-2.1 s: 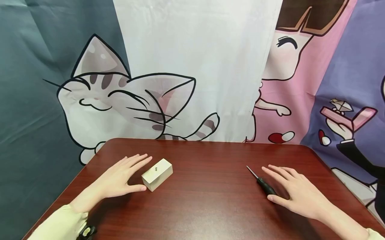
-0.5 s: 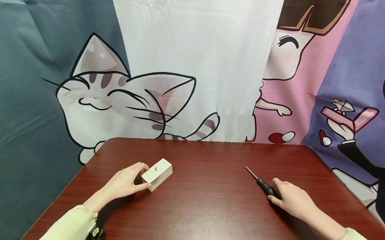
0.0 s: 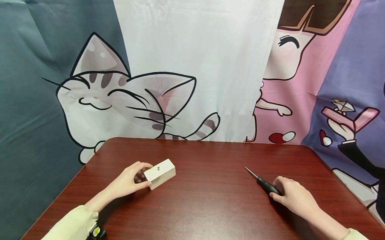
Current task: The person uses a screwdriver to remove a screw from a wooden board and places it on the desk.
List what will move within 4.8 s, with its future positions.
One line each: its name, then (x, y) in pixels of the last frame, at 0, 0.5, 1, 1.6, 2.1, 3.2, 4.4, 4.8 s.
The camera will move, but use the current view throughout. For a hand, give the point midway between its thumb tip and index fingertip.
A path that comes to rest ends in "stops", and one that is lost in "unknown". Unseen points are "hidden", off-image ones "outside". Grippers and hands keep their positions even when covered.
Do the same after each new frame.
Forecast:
pale wooden block: (160, 174) (164, 173) (172, 174) (179, 176) (187, 177) (200, 182) (210, 188) (210, 189)
black-handled screwdriver: (262, 182) (264, 176) (262, 171) (260, 167) (253, 165) (239, 159) (220, 163) (220, 164)
small metal screw: (159, 169) (163, 168) (171, 168) (178, 170) (186, 172) (199, 176) (209, 183) (210, 185)
left hand: (150, 177) (155, 177) (163, 176) (170, 176) (178, 177) (191, 181) (200, 188) (201, 189)
right hand: (272, 193) (273, 184) (274, 174) (267, 163) (257, 157) (244, 149) (225, 149) (225, 151)

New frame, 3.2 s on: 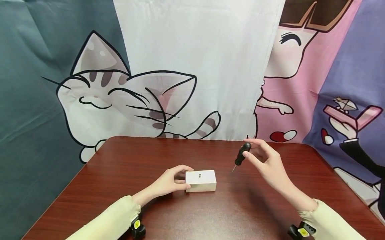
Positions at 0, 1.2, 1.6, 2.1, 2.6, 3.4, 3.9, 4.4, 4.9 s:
pale wooden block: (201, 181) (210, 187) (211, 189) (211, 190) (212, 191) (213, 195) stops
black-handled screwdriver: (240, 158) (220, 162) (220, 164) (222, 165) (221, 166) stops
small metal screw: (200, 175) (210, 182) (210, 184) (210, 184) (211, 185) (211, 189) stops
left hand: (192, 180) (201, 187) (201, 188) (202, 189) (202, 189) (202, 193) stops
right hand: (245, 148) (226, 149) (225, 151) (227, 152) (226, 153) (221, 155) (217, 153) (218, 155) (221, 154)

